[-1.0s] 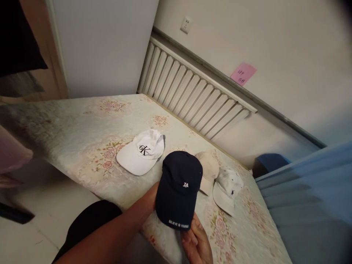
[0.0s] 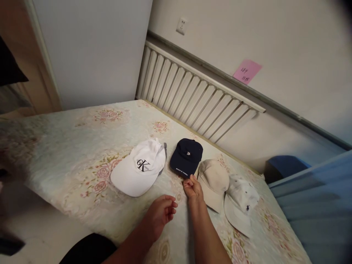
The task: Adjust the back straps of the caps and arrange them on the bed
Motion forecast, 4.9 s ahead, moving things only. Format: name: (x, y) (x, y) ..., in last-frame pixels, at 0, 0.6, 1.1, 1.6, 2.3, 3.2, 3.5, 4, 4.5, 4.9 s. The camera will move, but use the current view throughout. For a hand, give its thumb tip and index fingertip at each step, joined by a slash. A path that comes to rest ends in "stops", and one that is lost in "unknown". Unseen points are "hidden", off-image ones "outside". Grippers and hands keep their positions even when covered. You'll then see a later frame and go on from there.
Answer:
navy baseball cap: (186, 157) (186, 163) (186, 165) stops
left hand: (175, 205)/(173, 199) (175, 206)/(174, 201) (175, 206)/(174, 201) (176, 206)/(175, 201) (177, 206)/(175, 202) (174, 206)/(174, 202) (175, 205)/(174, 202) (173, 221)/(179, 212) (187, 238)/(186, 216) (186, 242)/(187, 220)
right hand: (195, 173)/(192, 171) (194, 180)/(191, 179) (193, 183)/(190, 183) (193, 184)/(191, 184) (190, 192)/(192, 191) (185, 209)/(186, 203) (189, 219)/(189, 212) (209, 246)/(205, 236) (196, 256)/(196, 235) (204, 263)/(208, 241)

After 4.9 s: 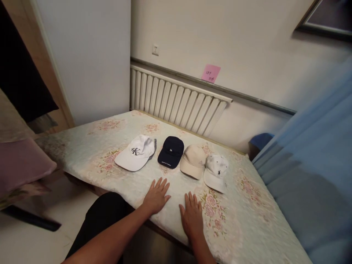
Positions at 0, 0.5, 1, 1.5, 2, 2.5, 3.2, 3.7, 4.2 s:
right hand: (182, 206)/(186, 195) (213, 223)/(217, 213) (202, 220)/(207, 210) (182, 212)/(187, 200) (180, 202)/(185, 192) (181, 204)/(185, 195) (182, 210)/(185, 200) stops

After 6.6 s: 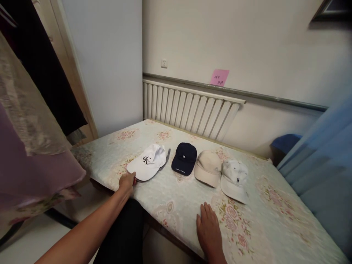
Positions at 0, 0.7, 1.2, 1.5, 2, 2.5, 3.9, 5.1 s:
white CK baseball cap: hidden (150, 157) (169, 166) (191, 196) (204, 217) (207, 222) (205, 242) (207, 244)
right hand: (199, 217)/(202, 206) (198, 217)/(202, 206) (198, 219)/(200, 210) (214, 213)/(205, 203) (217, 219)/(210, 205) (246, 223)/(239, 206) (237, 227)/(209, 216) (223, 235)/(218, 225)

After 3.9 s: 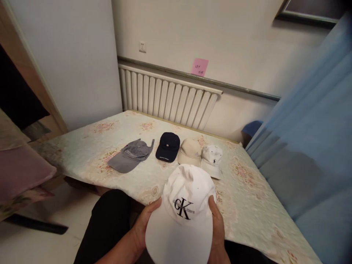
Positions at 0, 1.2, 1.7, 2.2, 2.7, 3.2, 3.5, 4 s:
white CK baseball cap: (183, 210) (183, 211) (179, 215) (175, 218) (179, 212) (174, 184) stops
left hand: (163, 199)/(181, 208) (170, 205)/(182, 209) unknown
right hand: (208, 195)/(187, 191) (198, 203)/(195, 197) unknown

